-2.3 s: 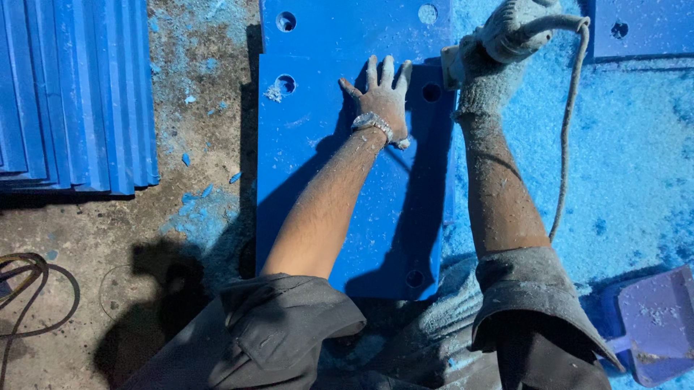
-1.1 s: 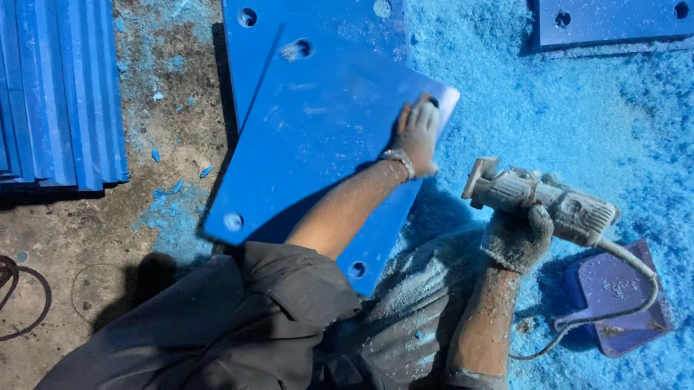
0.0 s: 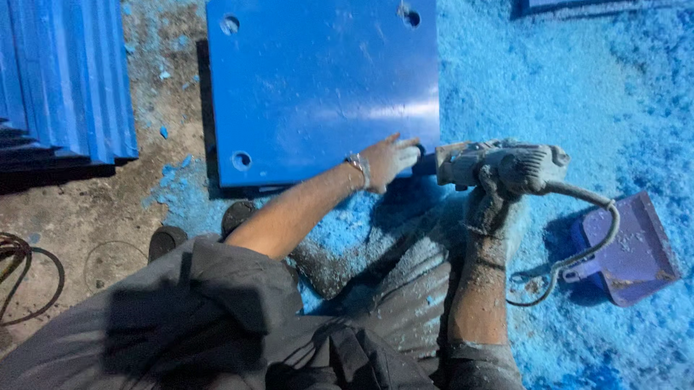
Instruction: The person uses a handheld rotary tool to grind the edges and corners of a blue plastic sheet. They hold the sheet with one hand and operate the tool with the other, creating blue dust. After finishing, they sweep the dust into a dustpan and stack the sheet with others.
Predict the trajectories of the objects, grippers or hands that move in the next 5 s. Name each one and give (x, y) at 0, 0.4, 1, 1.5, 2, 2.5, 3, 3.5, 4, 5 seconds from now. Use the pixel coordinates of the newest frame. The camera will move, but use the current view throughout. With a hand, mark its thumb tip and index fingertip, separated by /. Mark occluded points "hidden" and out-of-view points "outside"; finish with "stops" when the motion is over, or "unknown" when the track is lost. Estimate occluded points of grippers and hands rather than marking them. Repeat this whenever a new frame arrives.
blue plastic sheet with corner holes: (325, 89) (326, 68) (329, 65) (324, 71) stops
gray corded rotary tool: (501, 167) (483, 158) (472, 152) (465, 152) (473, 152) (475, 150) (474, 152) (473, 152) (475, 150) (475, 139)
left hand: (380, 197)/(415, 159) (389, 165)/(408, 129) (404, 167)/(411, 123) (396, 164)/(423, 138) (406, 165)/(429, 140) (407, 163)/(431, 139) (422, 174)/(416, 133) (414, 173)/(416, 141) (408, 177)/(415, 142) (431, 175)/(414, 143)
right hand: (484, 170)/(500, 158) (472, 174)/(486, 161) (454, 168)/(465, 156) (442, 167)/(452, 155) (449, 162)/(460, 150) (452, 159)/(463, 147) (451, 158)/(462, 147) (448, 158)/(459, 147) (446, 157)/(458, 145) (448, 144)/(462, 133)

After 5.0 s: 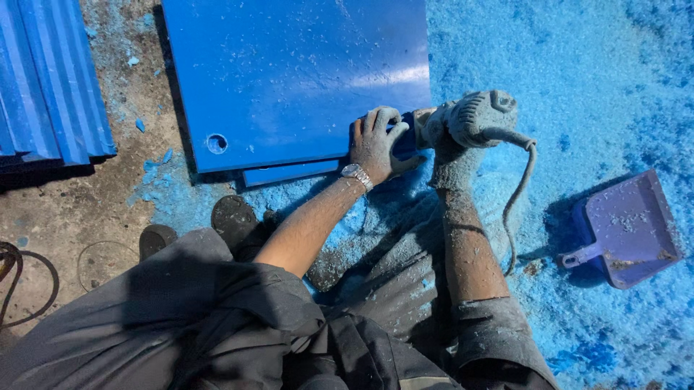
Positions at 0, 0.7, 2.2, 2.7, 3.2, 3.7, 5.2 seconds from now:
gray corded rotary tool: (468, 120) (467, 112) (465, 90) (467, 81) (467, 74) (465, 68) (466, 56)
left hand: (424, 162)/(405, 128) (412, 171)/(398, 128) (398, 168)/(403, 134) (407, 166)/(413, 118) (409, 173)/(405, 132) (410, 169)/(403, 132) (409, 171)/(400, 142)
right hand: (440, 126)/(455, 113) (438, 120)/(450, 111) (433, 100)/(447, 84) (434, 90)/(447, 76) (433, 81)/(445, 70) (432, 79)/(444, 66) (431, 67)/(445, 54)

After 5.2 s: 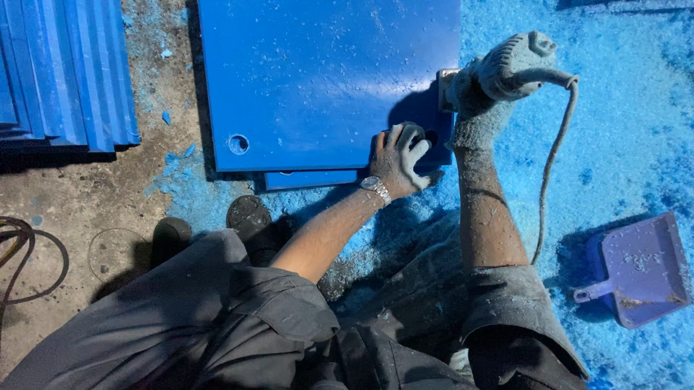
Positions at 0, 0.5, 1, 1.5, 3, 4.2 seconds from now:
blue plastic sheet with corner holes: (331, 68) (333, 68) (333, 66) (334, 65) (331, 67) (324, 102)
gray corded rotary tool: (500, 71) (503, 64) (506, 55) (508, 47) (507, 23) (488, 83)
left hand: (427, 181)/(422, 151) (432, 181)/(422, 152) (429, 183)/(425, 150) (434, 180)/(424, 152) (439, 177)/(426, 148) (414, 213)/(407, 191)
right hand: (462, 79)/(478, 68) (465, 73)/(481, 60) (464, 64)/(477, 54) (470, 55)/(483, 48) (467, 36)/(483, 29) (459, 87)/(457, 91)

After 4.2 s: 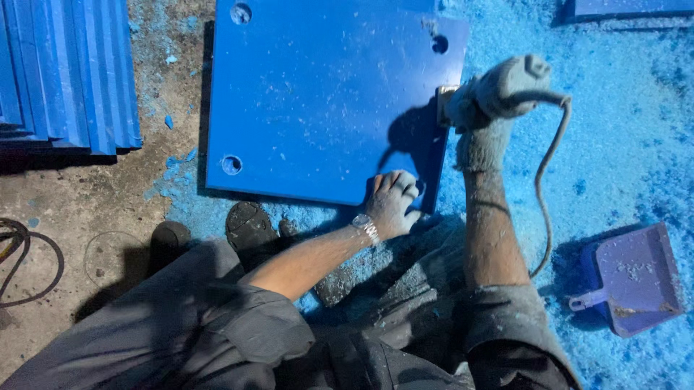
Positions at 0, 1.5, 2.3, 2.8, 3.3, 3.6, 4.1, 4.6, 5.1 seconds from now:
blue plastic sheet with corner holes: (333, 106) (333, 144) (330, 144) (330, 145) (330, 146) (330, 146) (330, 148) (330, 146) (332, 151)
gray corded rotary tool: (494, 92) (494, 147) (499, 134) (500, 131) (503, 126) (506, 121) (506, 114) (509, 105) (507, 104)
left hand: (418, 218)/(412, 196) (416, 121)/(409, 48) (414, 118)/(410, 46) (414, 119)/(410, 47) (414, 118)/(410, 48) (414, 120)/(411, 48) (416, 121)/(410, 49) (420, 120)/(411, 47) (416, 122)/(411, 54)
right hand: (466, 95)/(464, 99) (465, 149)/(477, 143) (467, 139)/(485, 130) (468, 132)/(484, 125) (468, 126)/(485, 118) (469, 120)/(494, 109) (469, 115)/(492, 102) (475, 106)/(492, 96) (476, 105)/(487, 95)

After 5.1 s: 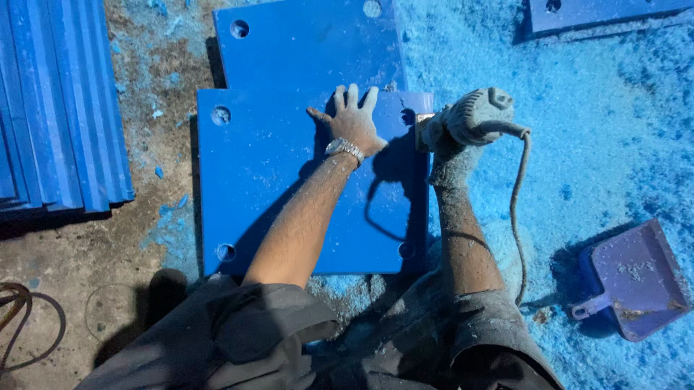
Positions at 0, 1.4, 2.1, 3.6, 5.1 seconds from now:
blue plastic sheet with corner holes: (316, 185) (318, 191) (319, 192) (318, 194) (294, 204)
gray corded rotary tool: (467, 119) hidden hidden hidden (509, 183)
left hand: (389, 147)/(374, 89) (385, 153)/(372, 96) (386, 153)/(373, 95) (390, 154)/(371, 97) (409, 167)/(382, 126)

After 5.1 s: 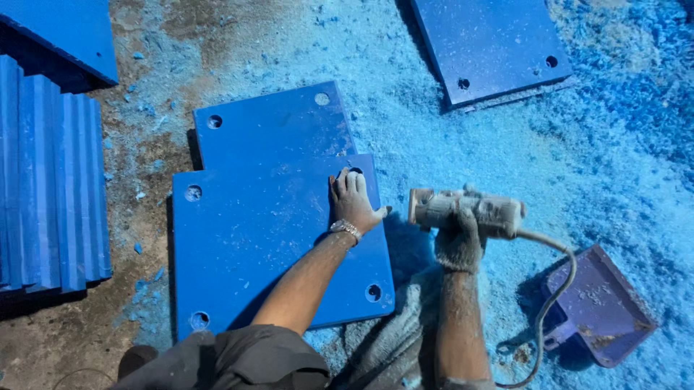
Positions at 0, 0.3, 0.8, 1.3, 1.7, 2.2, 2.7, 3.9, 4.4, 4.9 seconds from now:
blue plastic sheet with corner holes: (282, 245) (279, 242) (296, 180) (315, 165) (326, 163) (327, 163) (324, 164) stops
gray corded rotary tool: (466, 212) (486, 229) (482, 240) (445, 238) (429, 240) (426, 241) (432, 241) (429, 242) (429, 240) (430, 237)
left hand: (384, 206)/(358, 172) (392, 225)/(366, 180) (371, 272)/(392, 225) (359, 264)/(380, 231) (370, 261)/(388, 228) (382, 245)/(397, 228) (388, 250)/(403, 226) (385, 261)/(387, 232) (404, 265)/(389, 234) (399, 266)/(386, 236)
right hand: (463, 211)/(471, 190) (483, 231)/(492, 207) (476, 243)/(491, 222) (436, 251)/(446, 235) (429, 252)/(439, 237) (424, 251)/(431, 236) (422, 251)/(429, 237) (426, 254)/(436, 243) (425, 252)/(435, 241) (422, 247)/(432, 236)

